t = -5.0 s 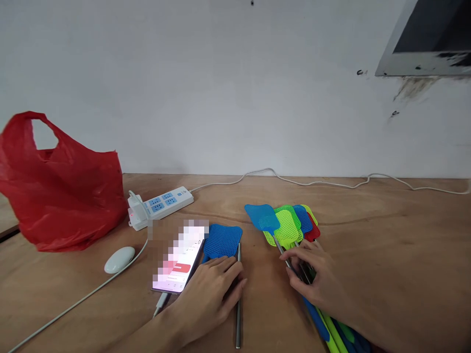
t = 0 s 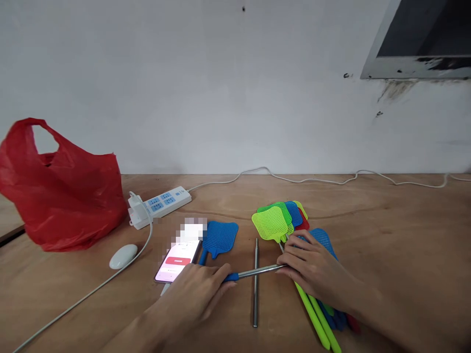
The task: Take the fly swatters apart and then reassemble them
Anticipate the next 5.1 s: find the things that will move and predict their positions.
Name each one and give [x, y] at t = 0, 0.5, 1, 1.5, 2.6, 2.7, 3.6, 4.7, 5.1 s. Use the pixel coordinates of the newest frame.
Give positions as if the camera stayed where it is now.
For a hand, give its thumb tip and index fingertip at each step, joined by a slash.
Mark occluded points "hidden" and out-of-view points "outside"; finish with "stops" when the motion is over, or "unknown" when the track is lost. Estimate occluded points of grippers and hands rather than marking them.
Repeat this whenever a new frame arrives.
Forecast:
blue fly swatter head: [322, 242] [322, 255] [330, 240] [316, 262] [307, 225] [303, 218] [332, 200] [285, 201] [279, 202]
blue handle grip: [229, 279] [229, 288] [221, 283] [214, 286] [229, 274] [232, 271] [232, 284] hidden hidden
telescopic metal rod: [258, 272] [253, 282] [262, 271] [257, 273] [260, 252] [260, 249] [282, 227] [303, 275] [317, 273]
left hand: [231, 281]/[225, 288] [233, 287]/[226, 298] [225, 286]/[219, 293] [212, 290]/[207, 298] [231, 275]/[233, 276] [233, 275]/[235, 272] [240, 273]/[221, 302] [226, 262]/[219, 279] [240, 264]/[232, 282]
right hand: [279, 264]/[281, 270] [273, 273]/[274, 281] [283, 266]/[280, 268] [321, 230]/[317, 217] [340, 218]/[306, 234] [337, 221]/[301, 235] [298, 210]/[297, 220] [287, 225]/[282, 240] [289, 226]/[294, 245]

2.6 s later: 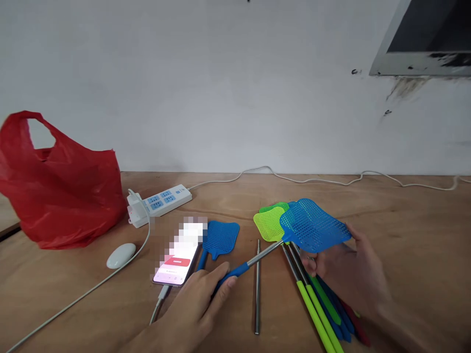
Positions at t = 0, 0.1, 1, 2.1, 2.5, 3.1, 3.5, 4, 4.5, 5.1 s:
blue fly swatter head: [313, 227] [309, 219] [341, 201] [290, 202] [283, 202] [260, 221] [230, 207] [232, 238] stops
blue handle grip: [230, 277] [233, 274] [233, 289] hidden hidden hidden [201, 290] stops
telescopic metal rod: [263, 254] [262, 251] [287, 228] [309, 279] [322, 277] [326, 294] [327, 291] [331, 284] [299, 272] [287, 271]
left hand: [232, 279]/[234, 279] [234, 279]/[236, 274] [242, 278]/[222, 307] [226, 263]/[219, 281] [241, 266]/[233, 285] [238, 256]/[239, 234] [231, 242]/[239, 229] [225, 243]/[228, 238] [233, 256]/[237, 252] [230, 255]/[234, 247]
right hand: [349, 220]/[312, 237] [346, 224]/[306, 238] [304, 211]/[302, 222] [291, 226]/[285, 242] [293, 228]/[298, 248] [286, 247]/[303, 274] [284, 249]/[309, 282] [288, 239]/[306, 270] [292, 228]/[286, 244] [279, 251]/[281, 226]

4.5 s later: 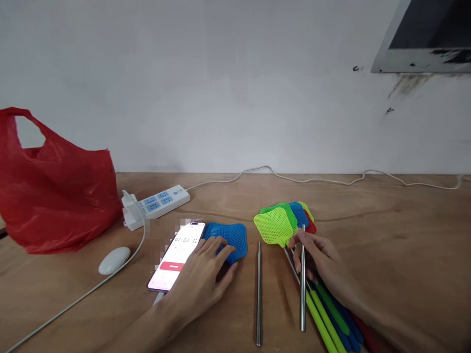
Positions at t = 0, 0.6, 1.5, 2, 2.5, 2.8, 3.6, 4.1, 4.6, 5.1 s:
telescopic metal rod: [303, 278] [291, 277] [289, 294] [289, 294] [289, 294] [289, 294] [289, 294] [277, 297] [269, 286] [266, 289]
lime fly swatter head: [273, 226] [273, 226] [273, 226] [273, 226] [273, 226] [273, 226] [271, 212] [291, 197] [285, 199] [283, 199]
lime handle grip: [328, 323] [328, 323] [328, 323] [328, 323] [328, 323] [328, 323] [316, 313] [315, 297] [315, 304] [315, 304]
telescopic metal rod: [300, 268] [300, 268] [300, 268] [300, 268] [300, 268] [297, 263] [290, 253] [300, 243] [296, 246] [295, 246]
left hand: [232, 261]/[237, 255] [229, 259]/[234, 251] [231, 261]/[236, 255] [231, 261]/[236, 255] [231, 260]/[236, 256] [233, 262]/[240, 260] [242, 281]/[247, 291] [224, 322]/[285, 304] [233, 310]/[277, 292] [236, 308]/[276, 292]
right hand: [294, 231]/[288, 247] [281, 254]/[282, 228] [305, 299]/[296, 271] unknown

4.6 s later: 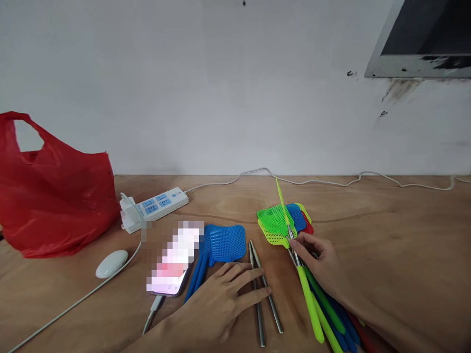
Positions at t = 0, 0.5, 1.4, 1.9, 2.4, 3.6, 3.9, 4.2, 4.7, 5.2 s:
lime fly swatter head: [282, 201] [281, 200] [295, 196] [307, 199] [320, 209] [310, 235] [330, 211] [315, 225] [313, 236] [316, 230]
lime handle grip: [311, 304] [311, 305] [311, 302] [285, 299] [263, 296] hidden hidden hidden hidden [241, 283]
telescopic metal rod: [294, 247] [293, 247] [301, 243] [296, 247] [291, 251] [264, 272] [270, 267] [263, 269] [263, 274] [270, 262]
left hand: [231, 313]/[275, 293] [234, 311]/[273, 294] [237, 304]/[272, 297] [239, 289]/[257, 291] [250, 282]/[256, 275] [254, 285]/[239, 306] [255, 287]/[238, 310] [252, 288]/[239, 308] [254, 289]/[240, 307] [253, 283]/[244, 302]
right hand: [289, 240]/[299, 257] [290, 241]/[298, 257] [299, 232]/[293, 249] [300, 231]/[286, 249] [297, 237]/[280, 250] [299, 238]/[296, 254] [321, 213]/[324, 223] [300, 234]/[300, 246] [293, 252]/[289, 273] [288, 253]/[283, 252]

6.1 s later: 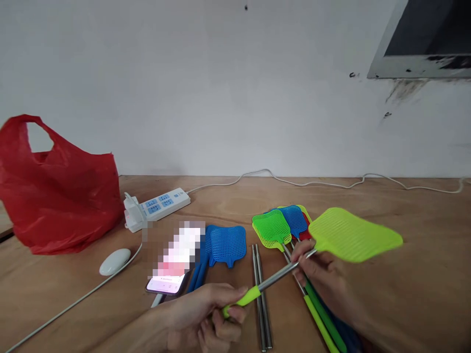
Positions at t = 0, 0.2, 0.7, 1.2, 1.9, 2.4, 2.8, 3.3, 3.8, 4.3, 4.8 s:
lime fly swatter head: [352, 235] [359, 218] [341, 211] [340, 209] [280, 212] [246, 254] [244, 260] [240, 273] [227, 261] [237, 264] [241, 279]
lime handle grip: [241, 302] [230, 295] [225, 269] [213, 262] [203, 283] [203, 295] stops
telescopic metal rod: [283, 272] [292, 247] [294, 273] [298, 275] [334, 293] [344, 328] outside [323, 298] [293, 265] [326, 285] [323, 288]
left hand: [250, 288]/[226, 314] [246, 274]/[229, 304] [226, 270]/[217, 283] [211, 264]/[204, 276] [213, 254]/[213, 255] [215, 246]/[239, 241] [226, 249]/[234, 256] [220, 263]/[227, 271] [225, 239]/[219, 253] [239, 237]/[234, 252] [244, 247]/[239, 266]
right hand: [300, 252]/[298, 257] [313, 230]/[313, 233] [302, 246]/[300, 255] [304, 245]/[303, 259] [296, 238]/[304, 260] [283, 275]/[306, 306] [277, 283]/[297, 321] [274, 290]/[290, 319] [286, 264]/[297, 288] [289, 225]/[309, 260] [282, 236]/[286, 266]

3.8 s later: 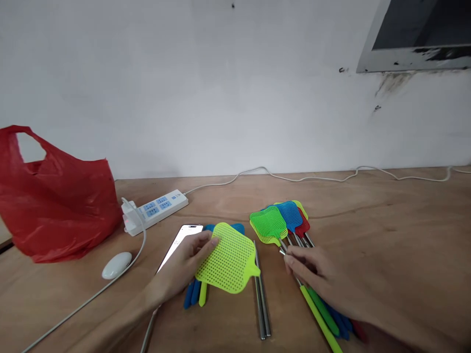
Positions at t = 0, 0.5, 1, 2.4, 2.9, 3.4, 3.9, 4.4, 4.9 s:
lime fly swatter head: [226, 259] [235, 261] [240, 275] [226, 250] [227, 246] [227, 244] stops
telescopic metal rod: [288, 259] [319, 276] [317, 278] [309, 280] [305, 277] [303, 278] [282, 279] [263, 288] [263, 288]
left hand: [223, 238]/[218, 252] [236, 236]/[233, 250] [242, 245]/[238, 263] [220, 241]/[219, 235] [232, 274]/[232, 236] [236, 270]/[235, 235] [240, 278]/[247, 263] [242, 281]/[249, 270] [242, 286]/[251, 279]
right hand: [282, 258]/[294, 280] [284, 221]/[304, 254] [278, 232]/[282, 261] [285, 226]/[297, 253] [289, 225]/[298, 251] [277, 236]/[278, 227] [271, 259]/[266, 257] [279, 252]/[270, 253] [287, 251]/[289, 252]

